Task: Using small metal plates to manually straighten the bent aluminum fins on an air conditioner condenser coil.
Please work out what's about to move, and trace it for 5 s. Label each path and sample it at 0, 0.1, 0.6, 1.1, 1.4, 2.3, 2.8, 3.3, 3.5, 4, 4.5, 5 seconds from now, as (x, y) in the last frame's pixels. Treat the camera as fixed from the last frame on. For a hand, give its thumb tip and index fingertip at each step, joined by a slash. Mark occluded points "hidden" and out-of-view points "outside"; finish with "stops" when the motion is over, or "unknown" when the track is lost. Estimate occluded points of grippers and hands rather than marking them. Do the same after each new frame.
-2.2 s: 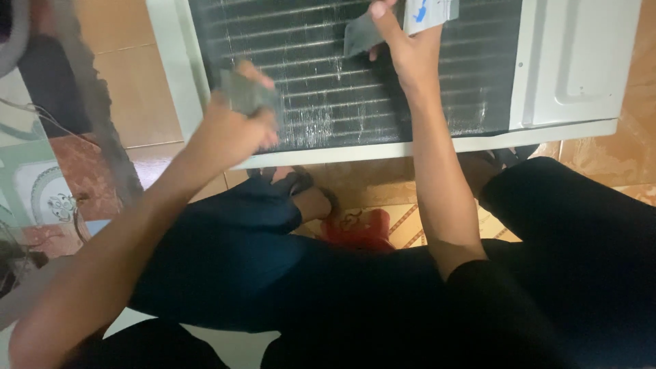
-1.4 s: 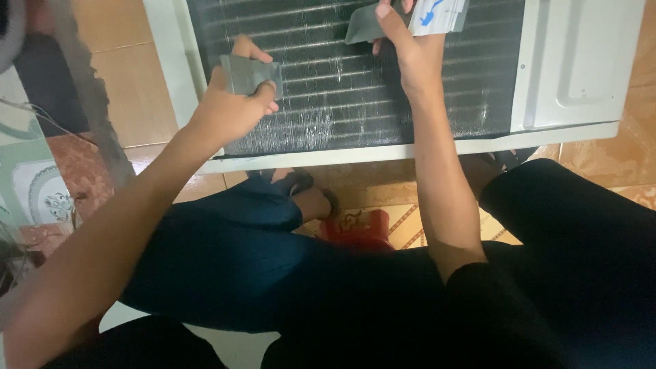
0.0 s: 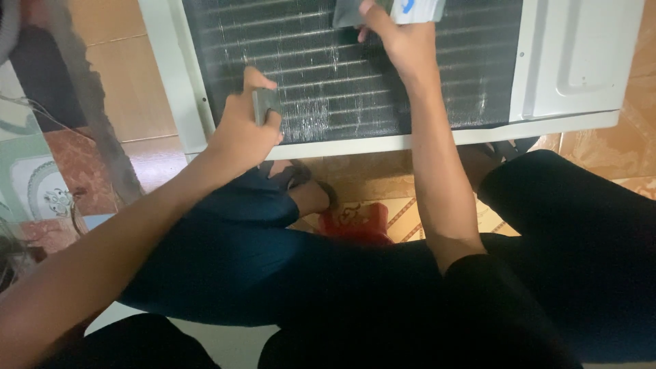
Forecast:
plain grey metal plate: (265, 106) (265, 106) (267, 111) (242, 45) (241, 26) (239, 16) (235, 16) (216, 13) (225, 25) (193, 27) (192, 35) (190, 33)
metal plate with white label: (387, 9) (374, 14) (354, 35) (332, 58) (307, 87) (294, 123) (297, 143) (360, 54) (354, 57) (301, 17) outside outside
left hand: (274, 114)/(271, 85) (273, 114)/(272, 85) (276, 128)/(274, 103) (259, 57)/(252, 24) (258, 21)/(247, 20) (253, 34)/outside (251, 33)/outside outside outside/(239, 4) (192, 6)/(213, 12) (193, 23)/(209, 15) (191, 18)/(210, 14)
right hand: (367, 11)/outside (356, 21)/(362, 6) (331, 47)/(350, 33) (313, 61)/(322, 46) (315, 73)/(305, 56) (303, 109)/(298, 99) (297, 168)/(304, 152) (338, 64)/(325, 37) (329, 102)/(328, 49) (288, 35)/(290, 9) outside outside

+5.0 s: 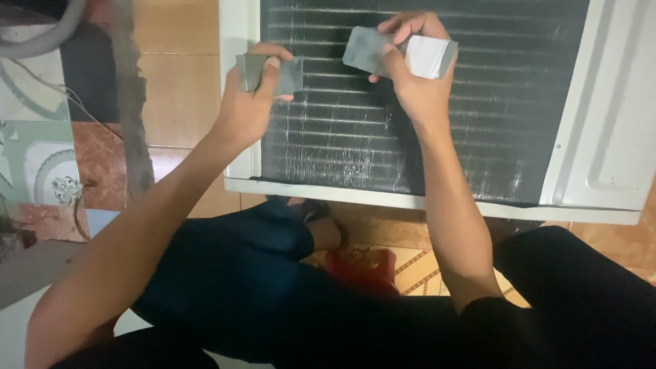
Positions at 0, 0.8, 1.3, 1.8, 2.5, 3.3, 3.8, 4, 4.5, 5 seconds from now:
plain grey metal plate: (270, 74) (285, 81) (282, 103) (286, 143) (272, 73) (268, 70) (285, 73) (285, 73) (281, 76) (287, 101)
metal plate with white label: (400, 54) (396, 56) (395, 55) (395, 54) (392, 52) (387, 52) (384, 53) (381, 55) (378, 53) (384, 52)
left hand: (274, 62)/(290, 61) (286, 80)/(299, 70) (292, 111)/(303, 105) (297, 152)/(304, 152) (279, 65)/(290, 57) (276, 59)/(286, 52) (290, 70)/(300, 56) (289, 71)/(300, 61) (289, 77)/(292, 66) (291, 97)/(298, 73)
right hand: (385, 49)/(398, 38) (380, 52)/(389, 42) (381, 48)/(386, 45) (381, 48)/(387, 44) (379, 45)/(395, 32) (378, 43)/(405, 21) (375, 45)/(404, 23) (372, 47)/(402, 23) (372, 42)/(383, 31) (379, 46)/(401, 24)

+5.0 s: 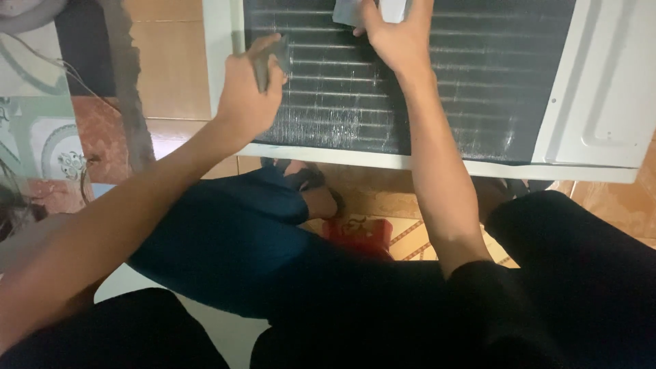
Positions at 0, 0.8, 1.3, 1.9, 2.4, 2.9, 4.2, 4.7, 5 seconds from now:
plain grey metal plate: (271, 66) (266, 86) (266, 91) (263, 117) (253, 88) (246, 36) (249, 37) (249, 57) (251, 58)
metal plate with white label: (372, 10) (365, 7) outside stops
left hand: (274, 62)/(281, 35) (275, 83)/(279, 58) (274, 96)/(281, 68) (276, 126)/(282, 103) (268, 99)/(277, 89) (255, 34)/(262, 11) (259, 37)/(262, 13) (251, 64)/(266, 51) (259, 74)/(267, 60)
right hand: (367, 3)/outside outside outside outside outside outside outside outside outside

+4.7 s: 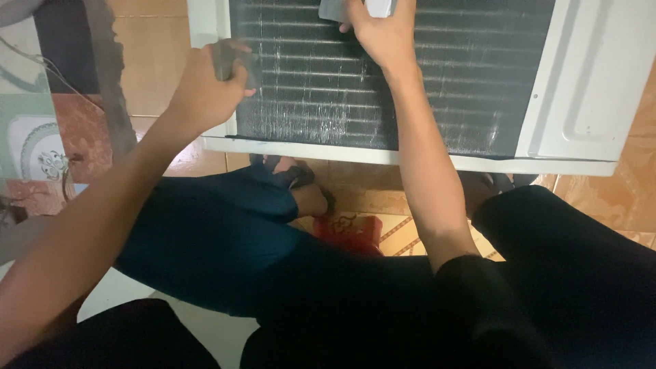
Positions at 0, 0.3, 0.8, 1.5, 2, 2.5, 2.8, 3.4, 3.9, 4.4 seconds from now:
plain grey metal plate: (235, 64) (237, 65) (237, 95) (218, 53) (215, 52) (218, 52) (214, 50) (216, 49) (224, 55) (231, 45)
left hand: (237, 71)/(252, 58) (245, 81)/(254, 67) (244, 109)/(257, 102) (227, 50)/(240, 32) (224, 51)/(238, 32) (223, 50)/(238, 33) (222, 48)/(236, 32) (223, 48)/(237, 31) (235, 54)/(245, 35) (243, 54)/(250, 40)

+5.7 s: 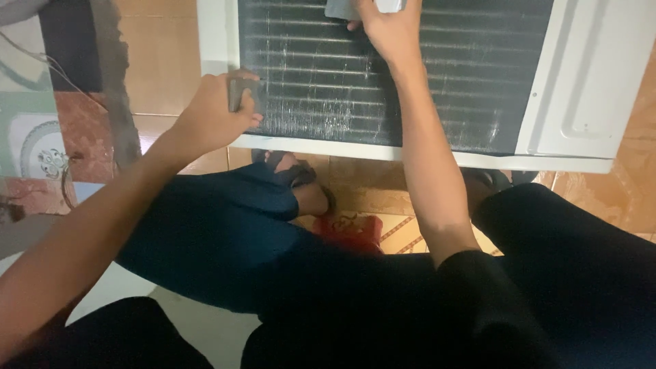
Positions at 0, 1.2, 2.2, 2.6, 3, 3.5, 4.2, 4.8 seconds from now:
plain grey metal plate: (243, 95) (224, 68) (238, 24) (254, 29) (286, 28) outside outside outside
metal plate with white label: (365, 8) (370, 3) outside outside outside outside outside outside
left hand: (247, 100)/(259, 82) (233, 75)/(244, 61) (246, 24)/outside (263, 21)/(278, 7) (301, 18)/(307, 19) (311, 7)/outside outside outside
right hand: outside outside outside (339, 18)/outside (355, 4)/outside outside outside outside

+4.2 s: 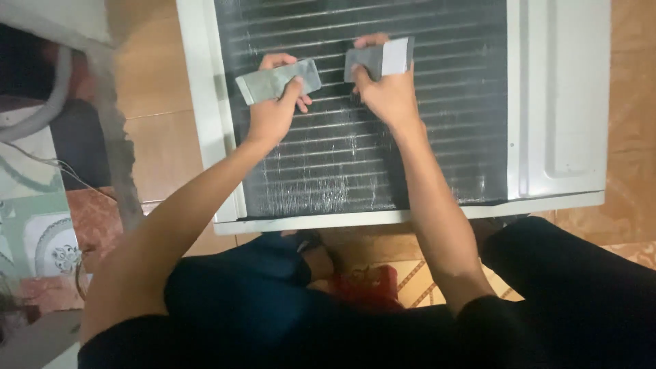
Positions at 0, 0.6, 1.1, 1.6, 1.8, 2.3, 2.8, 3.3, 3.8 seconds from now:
metal plate with white label: (379, 59) (358, 59) (355, 64) (352, 66) (346, 72) (336, 63) (330, 34) (386, 23) (410, 34)
right hand: (361, 72)/(360, 44) (337, 75)/(331, 50) (335, 76)/(332, 53) (332, 78)/(331, 57) (331, 79)/(328, 60) (322, 68)/(319, 55) (317, 29)/(322, 28) (362, 29)/(359, 28) (389, 37)/(388, 24)

